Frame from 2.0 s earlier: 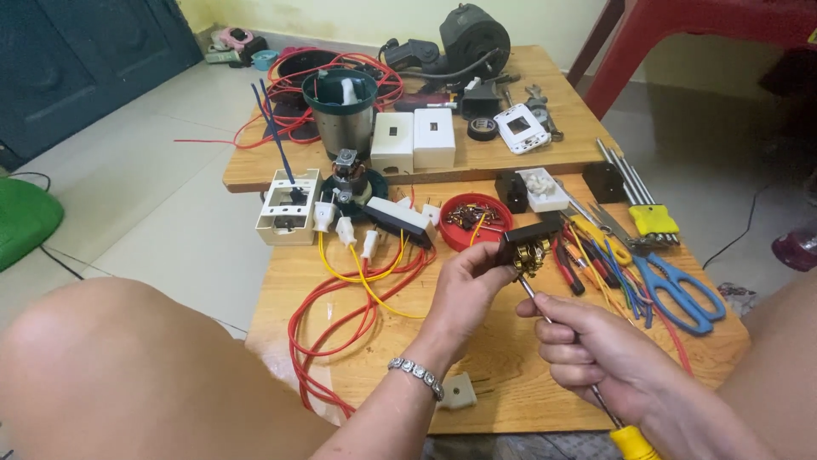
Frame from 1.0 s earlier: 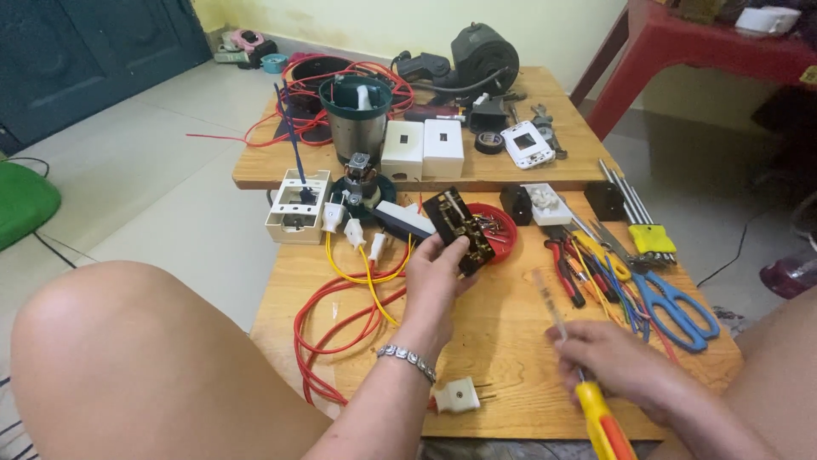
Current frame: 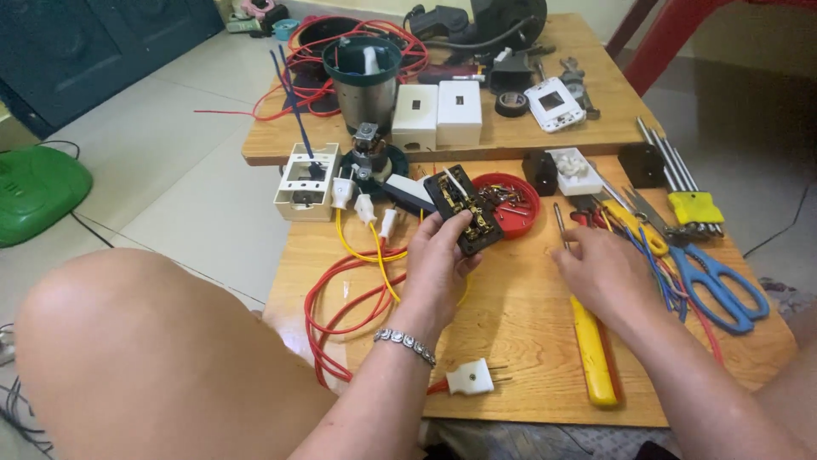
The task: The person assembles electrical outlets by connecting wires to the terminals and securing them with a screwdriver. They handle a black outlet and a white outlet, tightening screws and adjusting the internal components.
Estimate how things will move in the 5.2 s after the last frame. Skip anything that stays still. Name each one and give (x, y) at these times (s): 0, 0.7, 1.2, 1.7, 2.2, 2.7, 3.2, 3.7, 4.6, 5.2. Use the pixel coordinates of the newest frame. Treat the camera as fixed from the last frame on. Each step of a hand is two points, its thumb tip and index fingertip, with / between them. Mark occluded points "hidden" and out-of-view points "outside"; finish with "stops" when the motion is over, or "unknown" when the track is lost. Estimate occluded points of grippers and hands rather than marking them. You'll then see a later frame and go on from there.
black outlet with brass terminals: (463, 210) (481, 206) (506, 215) (484, 222) (497, 236) (502, 239) (495, 233) (499, 237) (506, 230) (546, 216)
short yellow wire: (465, 289) (499, 268) (513, 284) (526, 298) (527, 309) (528, 312) (531, 309) (532, 309) (504, 312) (561, 223)
left hand: (470, 210)/(459, 209) (466, 193)/(473, 211) (496, 210)/(494, 213) (471, 234)/(489, 235) (478, 247)/(493, 256) (479, 239)/(498, 254) (475, 233)/(496, 242) (479, 246)/(497, 254) (493, 228)/(489, 214) (517, 224)/(503, 235)
right hand: (564, 252)/(566, 241) (537, 233)/(531, 228) (525, 241)/(516, 226) (518, 243)/(515, 229) (531, 261)/(520, 257) (531, 261)/(520, 258) (533, 258)/(524, 257) (526, 259)/(517, 258) (527, 247)/(514, 244) (566, 219)/(551, 223)

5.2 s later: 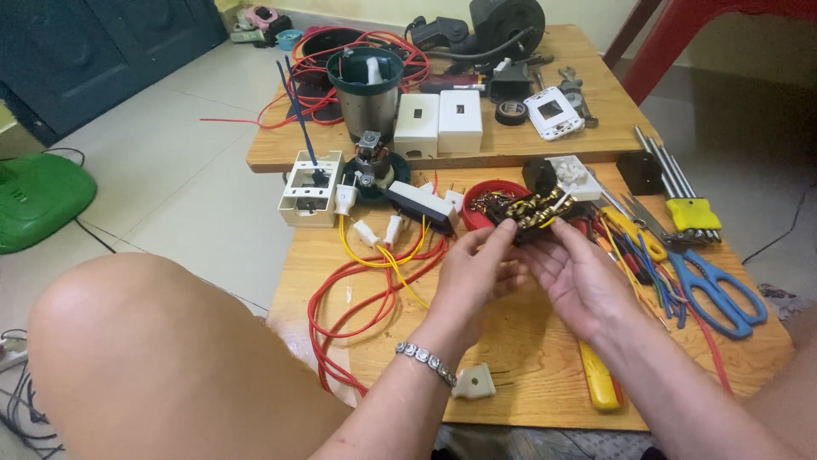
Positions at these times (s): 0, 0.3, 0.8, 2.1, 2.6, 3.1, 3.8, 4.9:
black outlet with brass terminals: (537, 213) (518, 213) (495, 208) (515, 212) (517, 221) (520, 221) (515, 222) (516, 215)
short yellow wire: (551, 220) (525, 230) (508, 223) (511, 199) hidden hidden hidden hidden
left hand: (508, 222)/(496, 234) (519, 230)/(515, 232) (499, 234)/(496, 230) (513, 240)/(511, 241) (519, 249)/(517, 247) (525, 251)/(523, 248) (523, 246)/(524, 246) (509, 230)/(509, 230)
right hand: (556, 216)/(543, 221) (537, 226)/(527, 226) (530, 230)/(530, 209) (536, 229)/(532, 228) (544, 227)/(535, 227) (544, 219)/(539, 218) (543, 223)/(542, 219) (547, 216)/(545, 219)

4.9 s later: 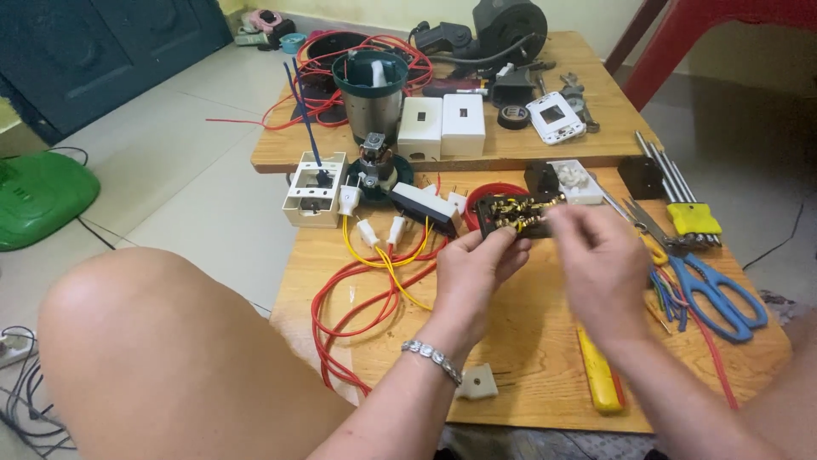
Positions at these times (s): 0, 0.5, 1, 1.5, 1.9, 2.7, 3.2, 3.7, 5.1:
black outlet with brass terminals: (521, 216) (533, 227) (540, 212) (526, 219) (527, 218) (511, 225) (508, 224) (521, 219) (450, 202)
yellow and red screwdriver: (592, 345) (592, 345) (592, 345) (592, 345) (592, 345) (592, 345) (592, 345) (592, 345) (565, 339)
short yellow wire: hidden hidden (508, 264) (501, 280) (501, 283) (495, 288) (493, 264) hidden (465, 254)
left hand: (514, 231)/(513, 231) (502, 230)/(501, 233) (505, 228)/(492, 203) (504, 229)/(495, 213) (498, 220)/(495, 216) (476, 225)/(477, 229) (473, 228)/(474, 233) (498, 225)/(499, 237) (442, 219)/(448, 210)
right hand: (552, 217)/(550, 220) (561, 219)/(547, 217) (551, 225)/(561, 195) (530, 233)/(546, 202) (531, 231)/(546, 203) (501, 250)/(532, 218) (503, 259)/(531, 207) (525, 254)/(541, 199) (537, 353)/(532, 312)

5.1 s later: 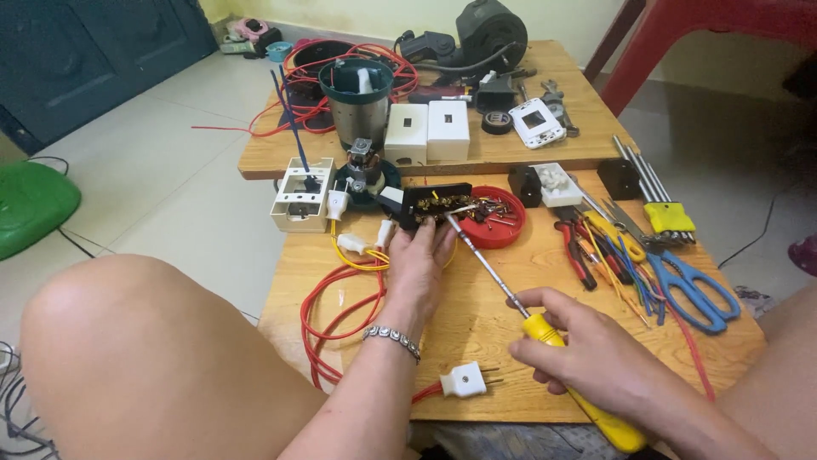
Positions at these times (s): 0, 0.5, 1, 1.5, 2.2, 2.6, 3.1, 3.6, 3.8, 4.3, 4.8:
right hand: (519, 349)/(515, 310) (526, 351)/(514, 318) (531, 351)/(519, 319) (540, 335)/(529, 311) (538, 337)/(533, 338) (548, 318)/(530, 344) (524, 339)/(522, 339) (519, 322)/(504, 329) (518, 336)/(505, 339) (512, 345)/(507, 325) (537, 305)/(495, 318)

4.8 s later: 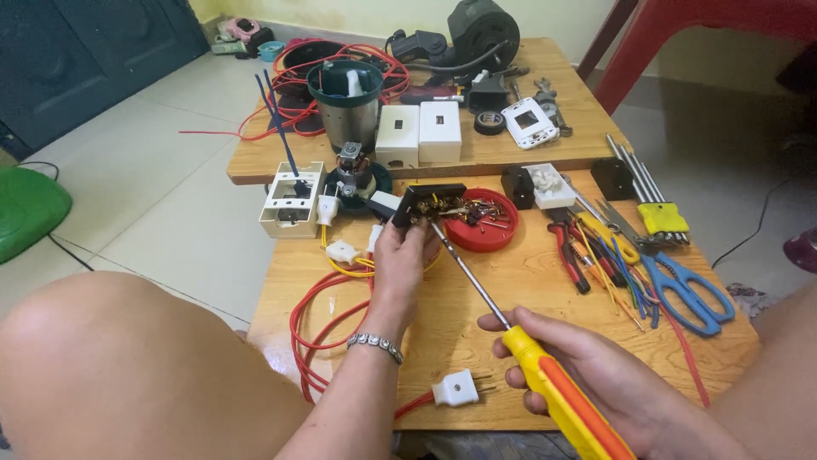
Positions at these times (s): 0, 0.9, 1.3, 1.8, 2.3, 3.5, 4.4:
black outlet with brass terminals: (429, 204) (434, 207) (430, 203) (433, 202) (434, 205) (447, 208) (458, 210)
yellow and red screwdriver: (520, 342) (518, 348) (525, 348) (523, 353) (521, 353) (545, 348) (532, 354)
short yellow wire: (434, 258) (433, 264) (417, 182) (421, 181) (422, 184) (432, 188) hidden
left hand: (421, 223)/(430, 217) (428, 226)/(437, 215) (422, 222)/(431, 209) (426, 220)/(436, 211) (426, 223)/(432, 206) (439, 228)/(443, 207) (448, 232)/(459, 220)
right hand: (523, 313)/(482, 327) (506, 338)/(490, 332) (530, 312)/(482, 320) (527, 323)/(484, 321) (516, 330)/(491, 330) (530, 319)/(492, 322) (524, 312)/(495, 316)

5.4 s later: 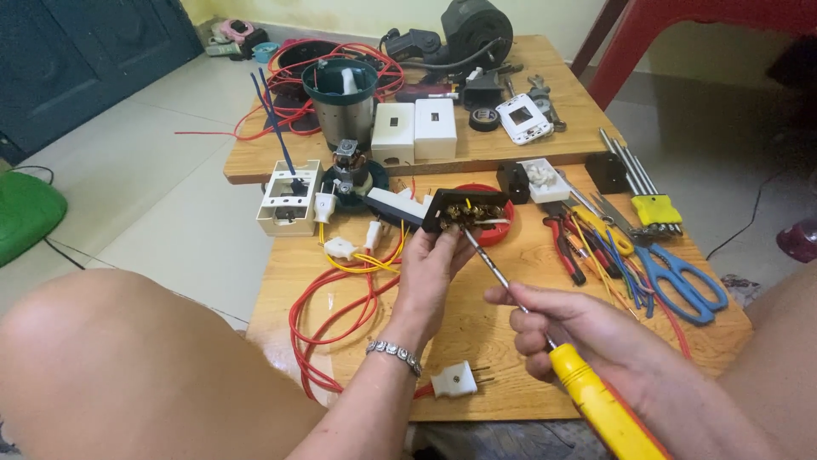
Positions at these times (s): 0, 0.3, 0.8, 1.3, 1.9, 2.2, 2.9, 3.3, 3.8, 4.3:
black outlet with brass terminals: (465, 210) (466, 206) (465, 209) (447, 212) (464, 228) (460, 228) (490, 223) (492, 273) (455, 248) (453, 250)
yellow and red screwdriver: (555, 351) (552, 357) (552, 350) (563, 311) (580, 325) stops
short yellow wire: hidden hidden hidden hidden hidden hidden (449, 310) (463, 345) (465, 325) (462, 325)
left hand: (452, 230)/(463, 218) (456, 228)/(465, 219) (453, 232)/(464, 217) (427, 213)/(428, 222) (449, 213)/(447, 229) (446, 219)/(444, 232) (485, 269)/(480, 259) (495, 249)/(477, 248) (457, 229)/(441, 232) (450, 226)/(441, 233)
right hand: (520, 285)/(492, 294) (516, 293)/(492, 314) (517, 284)/(492, 295) (540, 256)/(544, 245) (547, 246)/(539, 236) (507, 220)/(499, 240) (529, 208)/(525, 195) (509, 242)/(500, 223) (520, 254)/(521, 245) (529, 208)/(530, 181)

